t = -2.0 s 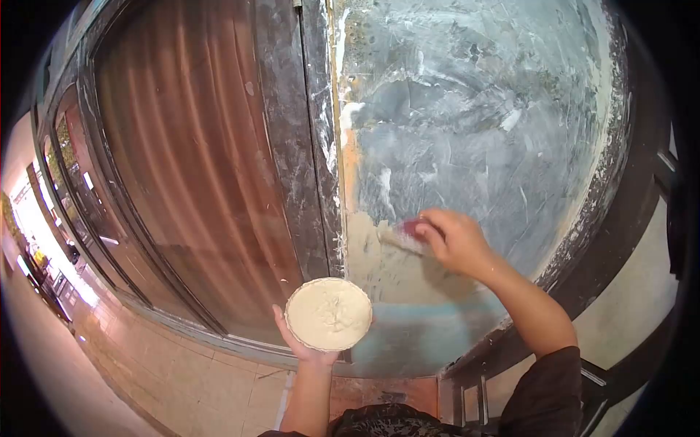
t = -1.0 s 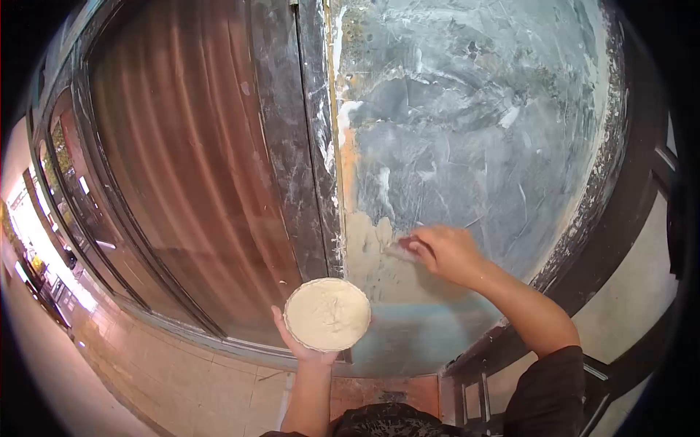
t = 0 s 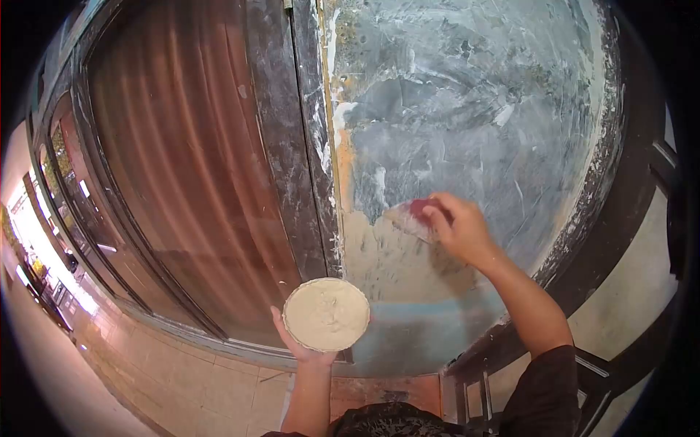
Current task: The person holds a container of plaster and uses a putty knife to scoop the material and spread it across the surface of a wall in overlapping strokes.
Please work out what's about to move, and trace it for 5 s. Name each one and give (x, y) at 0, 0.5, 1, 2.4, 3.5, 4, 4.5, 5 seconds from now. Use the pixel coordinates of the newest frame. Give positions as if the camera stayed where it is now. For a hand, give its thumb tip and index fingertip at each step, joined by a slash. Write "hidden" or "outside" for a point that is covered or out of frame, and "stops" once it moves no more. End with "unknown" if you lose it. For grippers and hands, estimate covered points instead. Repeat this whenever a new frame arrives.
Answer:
round container of plaster: (326, 315) (324, 317) (326, 321) (369, 334) (420, 353) (428, 350) (418, 348) (382, 328)
red putty knife: (416, 217) (416, 213) (413, 212) (459, 298) (467, 319) (471, 323) (460, 318) (451, 302)
left hand: (272, 310)/(310, 285) (269, 313)/(305, 287) (272, 315)/(313, 290) (311, 324)/(365, 294) (362, 347)/(407, 320) (375, 342)/(417, 319) (363, 338)/(407, 315) (327, 323)/(367, 299)
right hand: (428, 211)/(429, 203) (429, 205)/(428, 198) (425, 203)/(425, 195) (467, 316)/(461, 307) (481, 348)/(466, 343) (483, 350)/(471, 343) (473, 344)/(459, 338) (462, 306)/(458, 296)

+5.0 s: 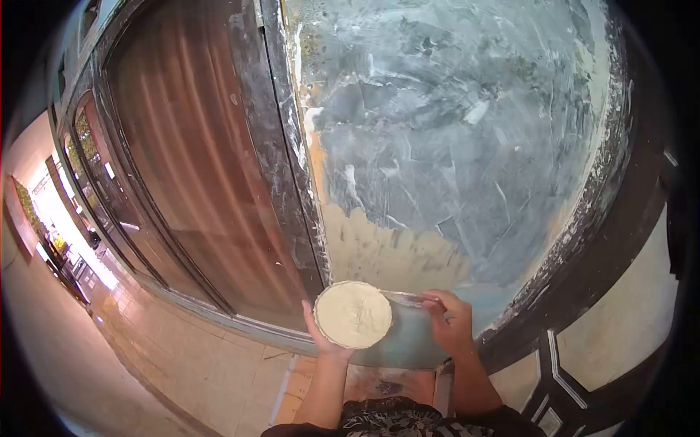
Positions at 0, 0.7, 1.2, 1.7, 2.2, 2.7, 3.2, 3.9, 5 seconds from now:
round container of plaster: (352, 315) (310, 318) (306, 317) (302, 317) (301, 318) (295, 319) (293, 309) (297, 293) (314, 298)
red putty knife: (413, 298) (381, 220) (371, 205) (366, 211) (363, 199) (370, 194) (354, 215) (343, 260) (348, 278)
left hand: (301, 303)/(341, 286) (265, 313)/(298, 292) unknown
right hand: (424, 305)/(422, 294) (391, 211)/(395, 199) (376, 198)/(381, 187) (373, 201)/(377, 189) (369, 193)/(371, 181) (378, 184)/(382, 173) (372, 217)/(368, 205) (357, 298)/(347, 286) (366, 310)/(348, 303)

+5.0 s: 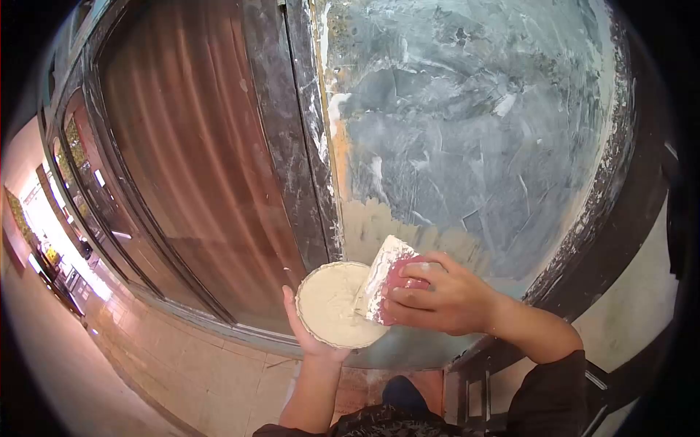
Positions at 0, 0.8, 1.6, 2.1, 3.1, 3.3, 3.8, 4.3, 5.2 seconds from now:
round container of plaster: (342, 305) (350, 307) (339, 303) (331, 300) (323, 299) (323, 301) (321, 304) (319, 308) (320, 314)
red putty knife: (388, 280) (397, 279) (412, 230) (420, 215) (416, 215) (424, 200) (419, 215) (413, 220) (420, 223)
left hand: (283, 290)/(335, 267) (291, 290)/(342, 271) (279, 290)/(324, 268) (274, 289)/(316, 266) (267, 291)/(306, 266) (268, 291)/(306, 267) unknown
right hand: (409, 314)/(391, 308) (418, 309)/(401, 301) (437, 233)/(431, 223) (431, 210)/(432, 200) (430, 205)/(430, 195) (436, 192)/(437, 181) (431, 205)/(432, 195) (424, 213)/(424, 204) (429, 217)/(430, 208)

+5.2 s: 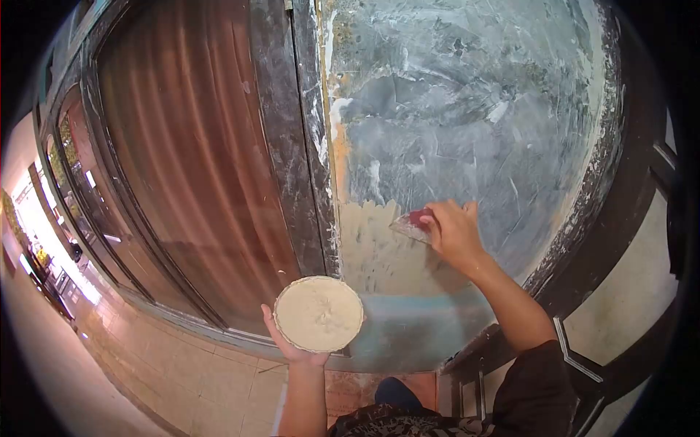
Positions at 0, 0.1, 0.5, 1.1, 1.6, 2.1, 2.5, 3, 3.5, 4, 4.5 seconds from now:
round container of plaster: (318, 315) (319, 315) (319, 316) (320, 315) (320, 317) (321, 316) (325, 310) (332, 311) stops
red putty knife: (416, 225) (424, 210) (420, 209) (432, 211) (413, 218) (405, 216) (386, 262) (381, 278) (385, 288) (439, 227) (437, 222)
left hand: (261, 309)/(298, 283) (262, 309)/(301, 283) (261, 310)/(301, 284) (263, 309)/(303, 283) (263, 310)/(303, 284) (261, 305)/(306, 280) (259, 299)/(303, 272) (270, 298)/(314, 274) (276, 297)/(328, 274) stops
right hand: (424, 218)/(425, 210) (435, 200)/(436, 192) (432, 202)/(434, 194) (447, 202)/(448, 193) (425, 211)/(426, 200) (426, 218)/(420, 208) (406, 300)/(391, 294) (400, 318)/(385, 312) (406, 321)/(391, 315) (452, 217)/(453, 205) (447, 210)/(449, 200)

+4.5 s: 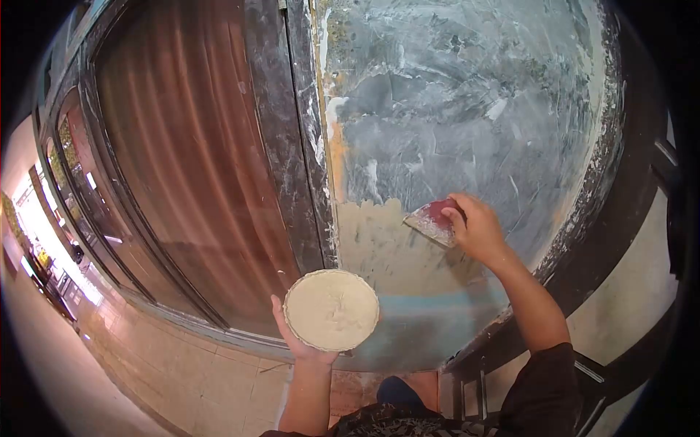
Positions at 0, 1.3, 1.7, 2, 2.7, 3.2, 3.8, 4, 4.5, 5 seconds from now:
red putty knife: (435, 221) (434, 209) (434, 209) (428, 222) (435, 210) (430, 224) (437, 216) (443, 215) (438, 229) (432, 234)
right hand: (446, 208)/(448, 198) (446, 198)/(448, 188) (448, 199)/(451, 187) (442, 208)/(444, 198) (450, 199)/(452, 189) (446, 211)/(449, 200) (449, 209)/(452, 199) (459, 203)/(461, 193) (451, 220)/(454, 211) (441, 228)/(443, 219)

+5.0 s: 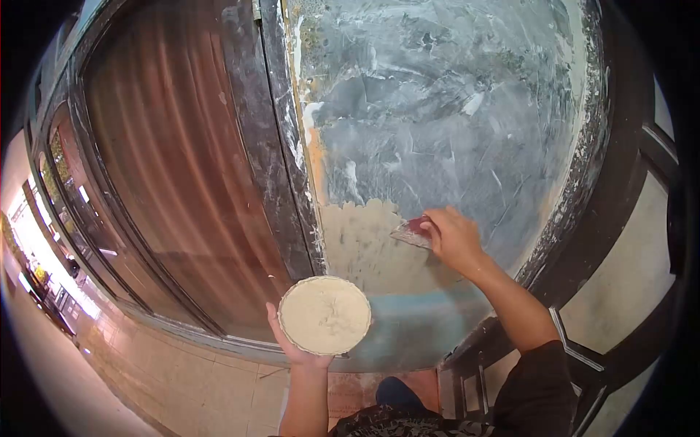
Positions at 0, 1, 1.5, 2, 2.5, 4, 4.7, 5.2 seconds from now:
round container of plaster: (325, 316) (322, 312) (335, 314) (348, 303) (357, 294) (353, 314) (344, 300) (364, 307)
red putty knife: (415, 232) (373, 268) (379, 278) (393, 276) (436, 212) (425, 207) (429, 217) (445, 199)
left hand: (266, 307)/(309, 281) (257, 296)/(303, 271) (269, 294)/(318, 272) unknown
right hand: (424, 225)/(426, 216) (403, 301)/(384, 292) (406, 314)/(389, 306) (417, 307)/(401, 299) (449, 203)/(450, 194) (433, 203)/(437, 197) (441, 212)/(443, 206) (455, 196)/(457, 190)

